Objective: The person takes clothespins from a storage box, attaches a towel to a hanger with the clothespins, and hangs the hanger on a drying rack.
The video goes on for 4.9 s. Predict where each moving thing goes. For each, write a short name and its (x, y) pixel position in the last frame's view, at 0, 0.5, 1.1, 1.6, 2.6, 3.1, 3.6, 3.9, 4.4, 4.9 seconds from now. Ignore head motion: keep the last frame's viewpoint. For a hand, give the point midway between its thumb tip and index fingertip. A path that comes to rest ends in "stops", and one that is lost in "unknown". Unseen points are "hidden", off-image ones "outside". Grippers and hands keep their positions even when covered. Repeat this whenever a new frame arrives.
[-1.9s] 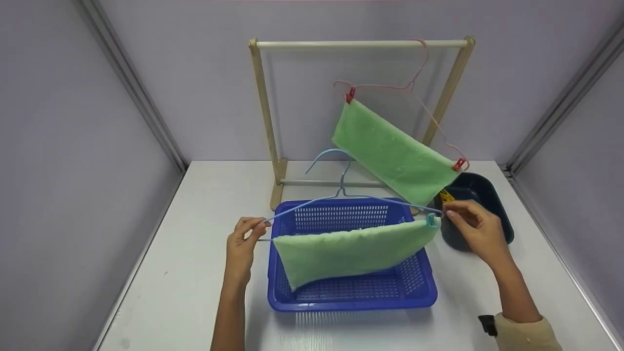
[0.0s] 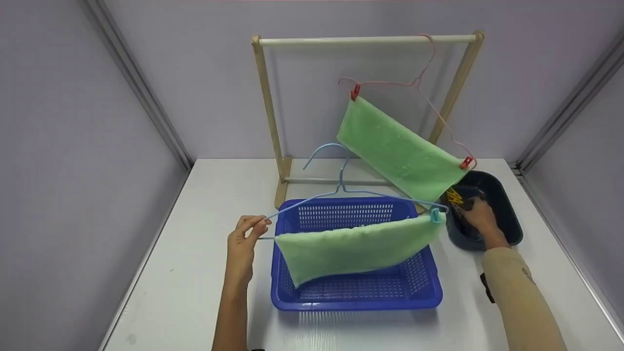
right hand: (465, 205) (462, 216) (463, 217) (468, 212) (479, 206) (477, 209) (474, 212) (473, 213) (472, 208) (469, 208)

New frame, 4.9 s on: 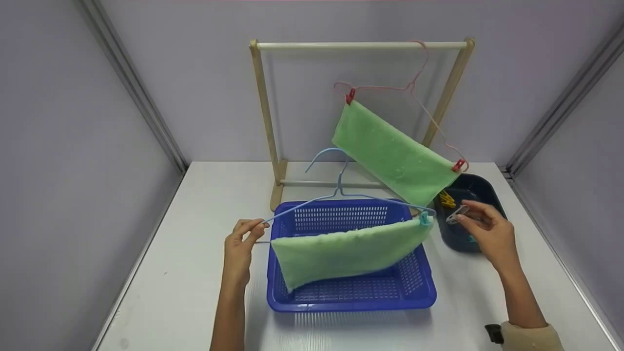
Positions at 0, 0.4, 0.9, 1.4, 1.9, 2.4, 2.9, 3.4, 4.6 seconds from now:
gray clothespin: (455, 215) (454, 215) (452, 217) (437, 222) (424, 225) (413, 227) (403, 229) (396, 232) (384, 235)
right hand: (461, 210) (460, 212) (458, 215) (443, 220) (427, 222) (415, 224) (407, 226) (401, 229) (389, 233)

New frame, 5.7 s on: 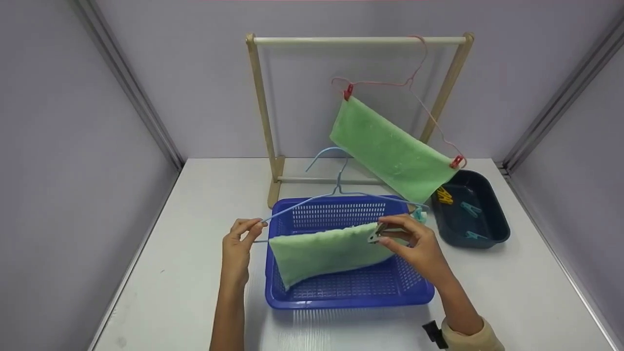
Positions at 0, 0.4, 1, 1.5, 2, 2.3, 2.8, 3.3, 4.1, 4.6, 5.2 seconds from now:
gray clothespin: (375, 235) (373, 236) (370, 237) (367, 239) (363, 239) (362, 240) (359, 240) (355, 240) (352, 242) (349, 241) (345, 241)
right hand: (380, 231) (377, 232) (374, 232) (371, 234) (369, 235) (366, 235) (364, 236) (360, 236) (356, 237) (353, 237) (349, 237)

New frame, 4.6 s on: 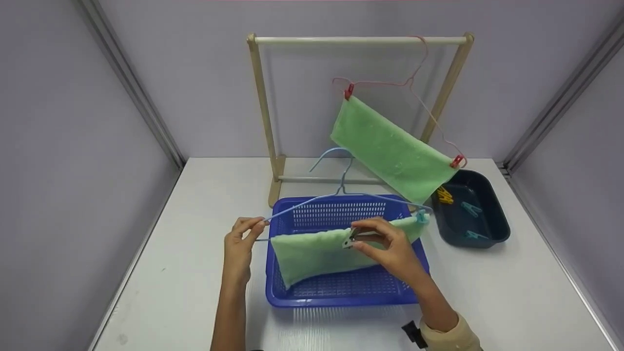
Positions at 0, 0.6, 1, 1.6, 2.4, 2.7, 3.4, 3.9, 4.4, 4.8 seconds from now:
gray clothespin: (349, 240) (345, 240) (342, 241) (335, 242) (326, 245) (323, 244) (320, 241) (314, 239) (311, 238) (307, 238)
right hand: (353, 236) (349, 236) (345, 237) (339, 238) (329, 244) (327, 243) (322, 240) (317, 237) (314, 237) (311, 237)

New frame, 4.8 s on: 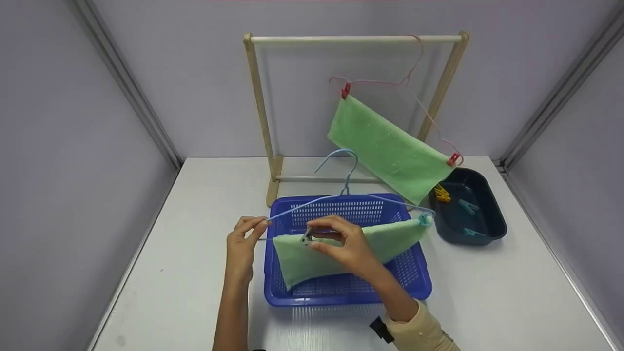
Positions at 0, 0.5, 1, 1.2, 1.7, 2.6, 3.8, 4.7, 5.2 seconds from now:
gray clothespin: (305, 237) (301, 237) (298, 237) (295, 236) (294, 235) (284, 234) stops

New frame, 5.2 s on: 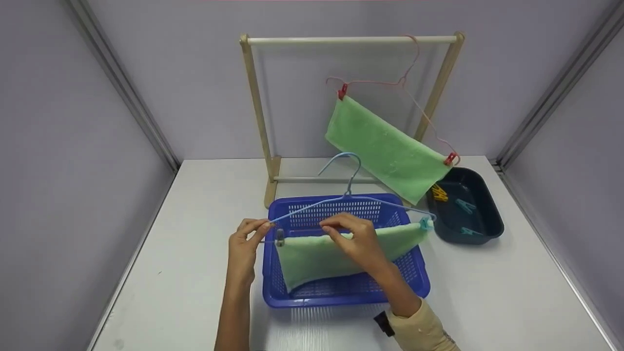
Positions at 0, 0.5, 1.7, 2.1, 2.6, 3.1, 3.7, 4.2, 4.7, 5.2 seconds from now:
light blue wire hanger: (348, 195) (344, 195) (341, 194) (341, 195) (339, 195) (338, 192) (340, 182) stops
light green towel: (345, 255) (345, 255) (344, 253) (344, 253) (344, 253) (344, 253) (350, 253) (353, 248) stops
gray clothespin: (280, 237) (277, 238) (275, 238) (275, 237) (275, 237) (274, 236) (278, 232) (280, 228) (280, 226) (282, 223)
left hand: (268, 223) (265, 223) (263, 224) (263, 224) (263, 224) (261, 224) (251, 219) (247, 221) stops
right hand: (321, 228) (341, 223) (402, 201) (420, 197) (425, 207) (426, 211) (435, 209) (438, 210) stops

